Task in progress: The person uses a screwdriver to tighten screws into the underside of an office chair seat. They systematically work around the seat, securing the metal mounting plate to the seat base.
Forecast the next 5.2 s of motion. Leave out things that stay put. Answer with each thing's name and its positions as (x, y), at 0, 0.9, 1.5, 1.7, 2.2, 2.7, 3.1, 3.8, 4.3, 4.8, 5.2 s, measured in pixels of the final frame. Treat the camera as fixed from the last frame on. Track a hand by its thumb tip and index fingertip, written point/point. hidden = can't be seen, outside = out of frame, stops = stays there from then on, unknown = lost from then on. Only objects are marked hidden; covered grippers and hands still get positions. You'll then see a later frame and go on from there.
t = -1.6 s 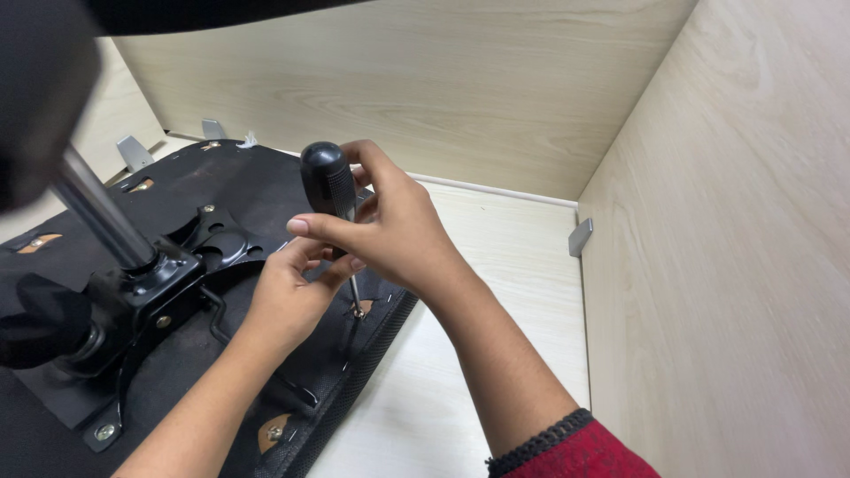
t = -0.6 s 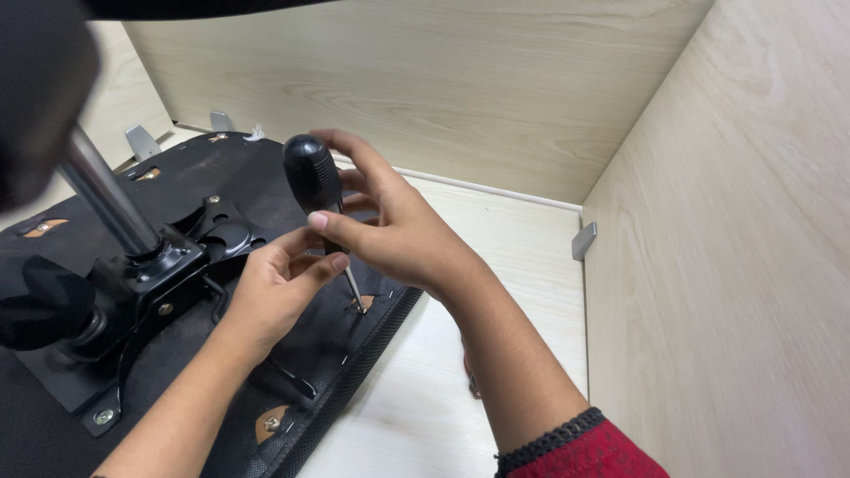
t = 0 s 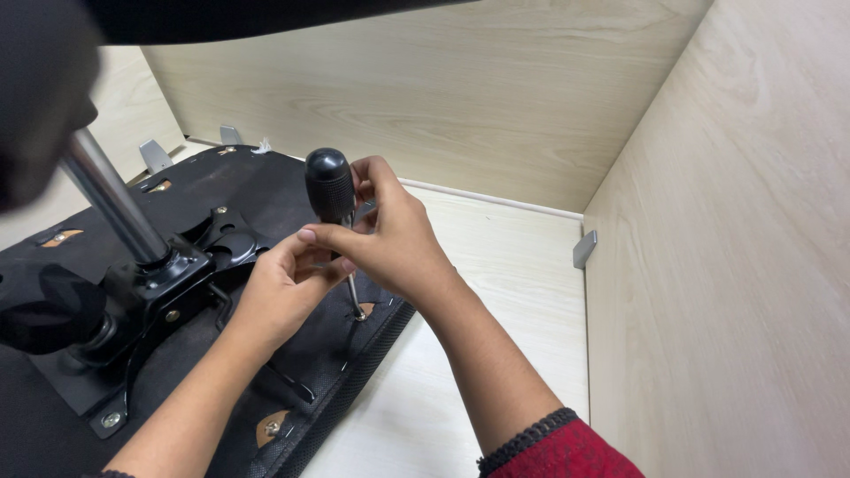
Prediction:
black-handled screwdriver: (337, 218) (321, 227) (340, 220) (347, 218) (374, 222) (366, 219) (369, 215) (361, 228) (362, 230) (343, 231) (350, 227)
left hand: (348, 263)/(346, 245) (331, 278)/(343, 254) (332, 253)/(354, 242) (309, 251)/(331, 223) (296, 256)/(323, 234) (360, 281)/(358, 243) (369, 272)/(358, 244) (360, 283)/(361, 257) (359, 281)/(359, 253) (363, 282)/(357, 250) (357, 276)/(360, 252)
right hand: (297, 231)/(339, 184) (284, 254)/(326, 204) (328, 253)/(333, 222) (327, 253)/(342, 216) (335, 239)/(367, 227) (314, 238)/(367, 241) (330, 220)/(352, 182) (343, 260)/(356, 198) (332, 256)/(348, 151) (308, 250)/(337, 185) (304, 234)/(311, 158)

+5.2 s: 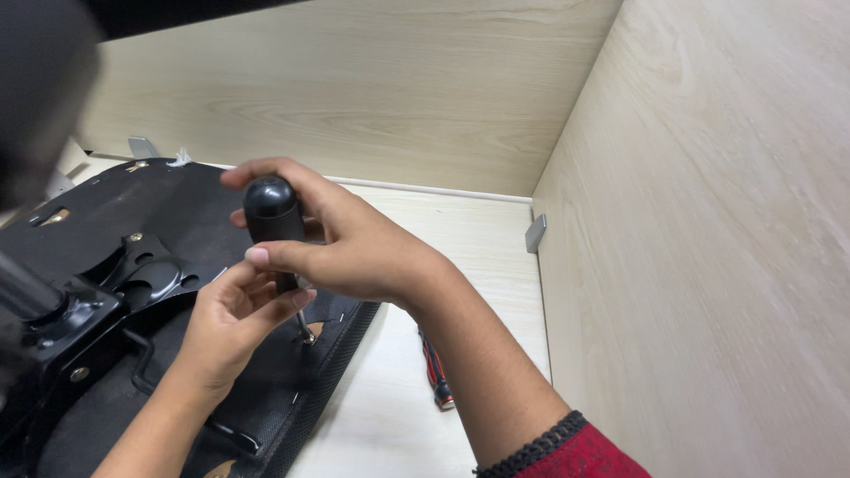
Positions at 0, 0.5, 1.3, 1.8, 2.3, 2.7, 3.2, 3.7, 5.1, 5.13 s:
black-handled screwdriver: (282, 247) (280, 251) (275, 248) (269, 259) (263, 258) (265, 260) (272, 259) (275, 256) (290, 263) (286, 261)
left hand: (299, 295)/(301, 269) (294, 295)/(297, 269) (287, 298)/(301, 282) (297, 305)/(290, 277) (293, 301)/(298, 278) (285, 301)/(287, 280) (284, 304)/(289, 285) (283, 296)/(292, 275) (288, 293)/(297, 270) (287, 291)/(298, 268)
right hand: (219, 264)/(223, 178) (211, 290)/(240, 195) (246, 269)/(243, 178) (197, 294)/(261, 214) (204, 275)/(230, 199) (210, 297)/(214, 196) (217, 292)/(234, 216) (237, 282)/(271, 219) (243, 299)/(243, 216) (244, 297)/(243, 217)

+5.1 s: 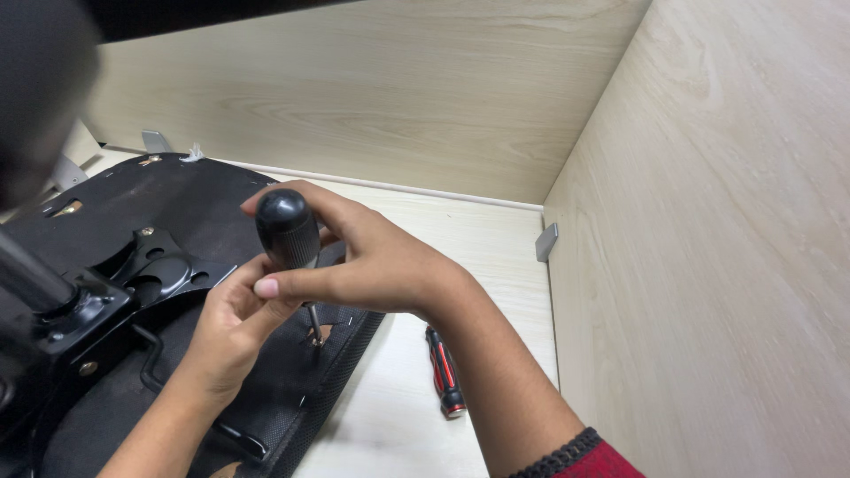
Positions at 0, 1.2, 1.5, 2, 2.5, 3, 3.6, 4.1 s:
black-handled screwdriver: (296, 259) (280, 255) (275, 256) (283, 254) (272, 257) (326, 237) (354, 251) (312, 246)
left hand: (296, 290)/(307, 266) (312, 305)/(304, 290) (301, 298)/(306, 284) (302, 293)/(305, 289) (250, 280)/(298, 263) (300, 319)/(321, 286) (326, 291)/(338, 316) (297, 279)/(308, 279)
right hand: (256, 295)/(256, 214) (236, 291)/(275, 213) (257, 278)/(250, 210) (246, 284)/(280, 214) (241, 287)/(253, 202) (270, 229)/(320, 183) (345, 222)/(392, 188) (412, 290)/(422, 279)

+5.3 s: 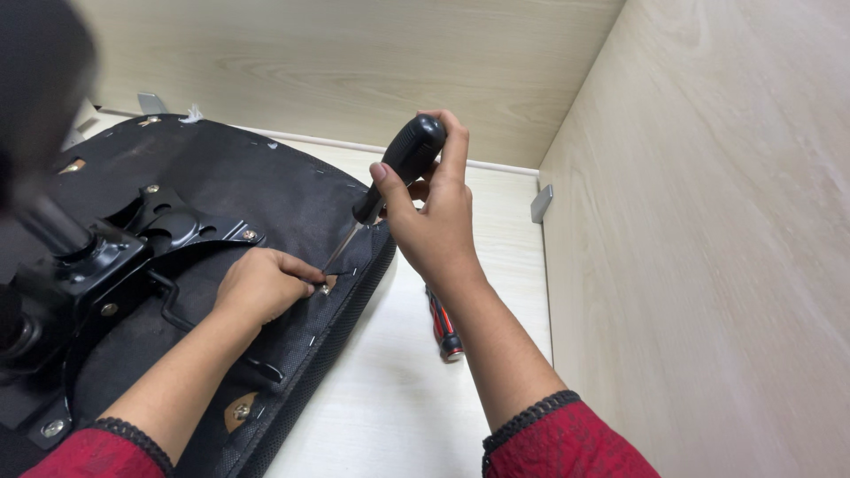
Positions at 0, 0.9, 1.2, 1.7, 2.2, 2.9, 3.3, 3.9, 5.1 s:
black-handled screwdriver: (382, 190) (360, 190) (358, 192) (347, 189) (320, 186) (310, 195) (309, 194) (300, 192) (308, 189)
left hand: (311, 289)/(319, 277) (323, 292)/(318, 282) (323, 290)/(320, 279) (328, 291)/(324, 283) (335, 291)/(324, 276) (338, 248)/(338, 241) (333, 244)/(337, 241) (324, 243)/(330, 245) (322, 240)/(323, 217)
right hand: (379, 164)/(421, 115) (323, 165)/(394, 119) (325, 155)/(370, 116) (321, 149)/(355, 121) (284, 158)/(311, 124) (268, 170)/(284, 119) (284, 181)/(289, 142) (277, 191)/(297, 144) (306, 205)/(302, 133)

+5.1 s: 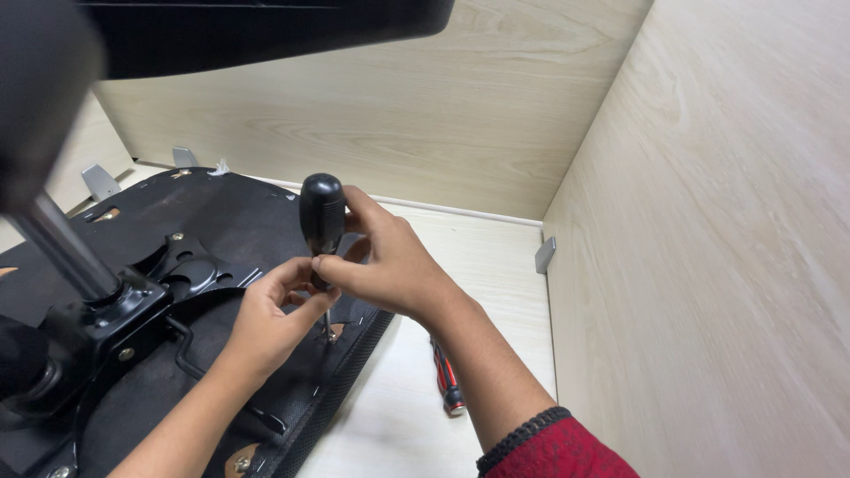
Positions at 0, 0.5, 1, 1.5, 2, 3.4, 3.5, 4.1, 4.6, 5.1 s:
black-handled screwdriver: (324, 248) (316, 254) (305, 258) (318, 254) (304, 258) (319, 250) (318, 247) (337, 255) (321, 253) (322, 256)
left hand: (335, 294)/(336, 273) (334, 294)/(331, 270) (340, 305)/(331, 279) (330, 292)/(327, 273) (334, 295)/(329, 283) (305, 268)/(329, 271) (314, 273)/(336, 274) (354, 296)/(344, 266) stops
right hand: (323, 265)/(321, 199) (288, 261)/(299, 174) (263, 270)/(285, 219) (276, 258)/(277, 175) (255, 261)/(269, 211) (278, 231)/(297, 185) (275, 231)/(293, 186) (296, 233)/(316, 185) (281, 230)/(306, 183) (285, 230)/(304, 178)

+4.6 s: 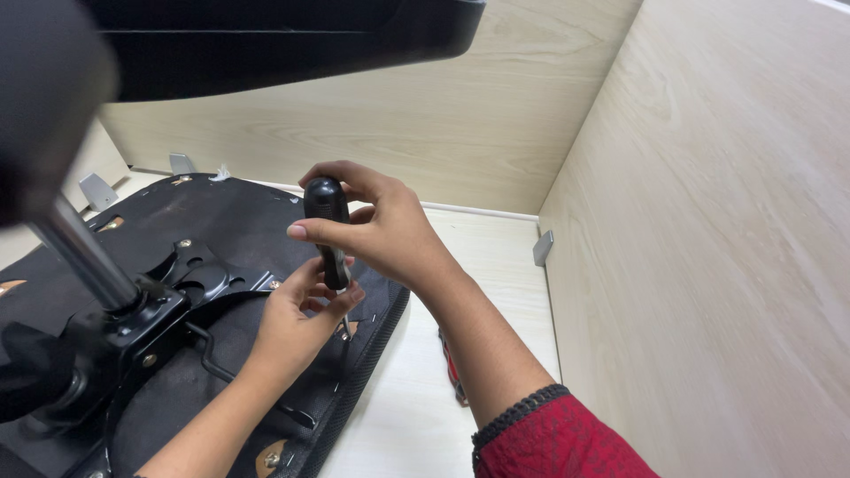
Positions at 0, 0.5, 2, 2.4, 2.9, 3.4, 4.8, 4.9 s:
black-handled screwdriver: (332, 247) (333, 249) (472, 334) (486, 336) (486, 336) (486, 336) hidden hidden
silver screw: (347, 335) (341, 335) hidden hidden hidden hidden hidden (325, 356)
silver screw: hidden (464, 459) (464, 459) (464, 459) (463, 432) (462, 406) (383, 272) (383, 271)
left hand: (359, 295)/(353, 268) (359, 294)/(351, 266) (335, 413)/(345, 321) (333, 415)/(343, 325) (353, 377)/(346, 322) (354, 323)/(335, 295) (362, 329)/(365, 279) (367, 298)/(362, 267)
right hand: (290, 228)/(310, 183) (294, 228)/(309, 178) (471, 343)/(478, 300) (430, 389)/(463, 378) (455, 420)/(456, 396) (458, 387)/(458, 377) (381, 267)/(383, 267) (381, 267)/(383, 267)

